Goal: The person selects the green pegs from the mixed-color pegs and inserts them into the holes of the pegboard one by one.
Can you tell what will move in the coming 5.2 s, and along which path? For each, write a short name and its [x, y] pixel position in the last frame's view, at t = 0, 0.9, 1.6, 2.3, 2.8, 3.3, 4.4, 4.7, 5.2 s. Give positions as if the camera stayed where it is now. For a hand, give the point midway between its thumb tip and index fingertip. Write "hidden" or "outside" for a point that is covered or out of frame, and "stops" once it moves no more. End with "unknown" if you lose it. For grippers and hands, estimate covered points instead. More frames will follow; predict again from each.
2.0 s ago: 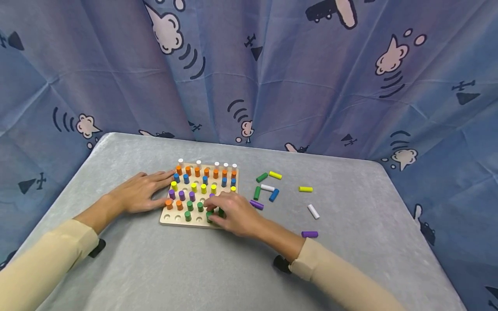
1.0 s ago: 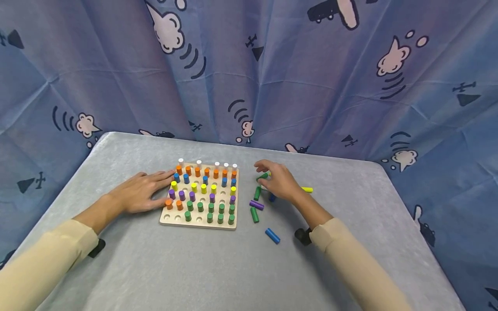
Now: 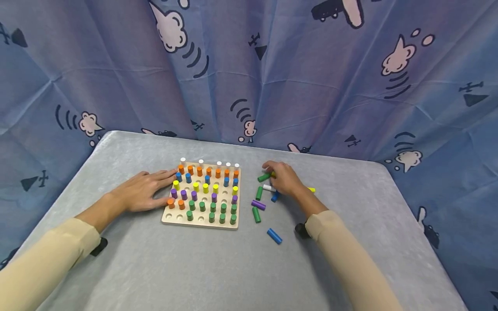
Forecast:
green peg: [264, 177] [267, 176] [263, 175] [247, 172] [221, 184] [205, 203] [200, 215] stops
right hand: [275, 173] [279, 170] [270, 169] [254, 166] [228, 179] [212, 199] [205, 211] [209, 205] [252, 179]

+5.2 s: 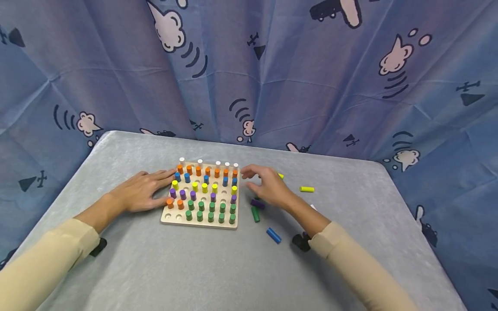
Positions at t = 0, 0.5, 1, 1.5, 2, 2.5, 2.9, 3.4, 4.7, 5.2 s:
green peg: [258, 193] [258, 193] [259, 193] [256, 190] [255, 189] [249, 184] [236, 178] [211, 184] [179, 209] [179, 214]
right hand: [251, 179] [264, 185] [267, 188] [267, 186] [262, 184] [257, 178] [243, 170] [217, 178] [183, 204] [182, 208]

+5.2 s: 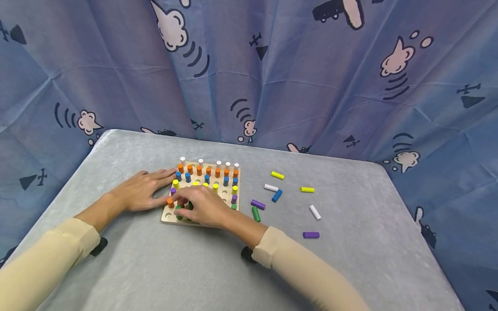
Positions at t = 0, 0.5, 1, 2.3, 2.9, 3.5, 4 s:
green peg: [256, 213] [256, 213] hidden [256, 214] [256, 210] [260, 210] [254, 197]
right hand: [182, 207] [182, 207] [207, 195] [260, 214] [265, 209] [265, 202] [257, 194]

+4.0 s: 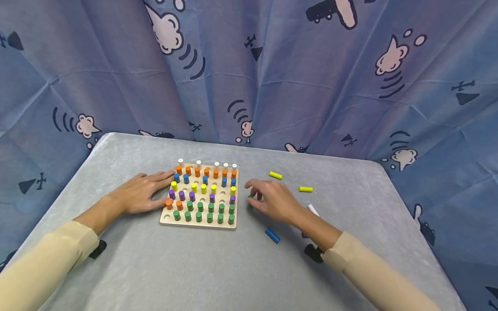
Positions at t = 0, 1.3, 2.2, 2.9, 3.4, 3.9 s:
green peg: [252, 197] hidden [164, 207] [165, 213] stops
right hand: [255, 194] [192, 193] [169, 204] [170, 209] [227, 177] [294, 162]

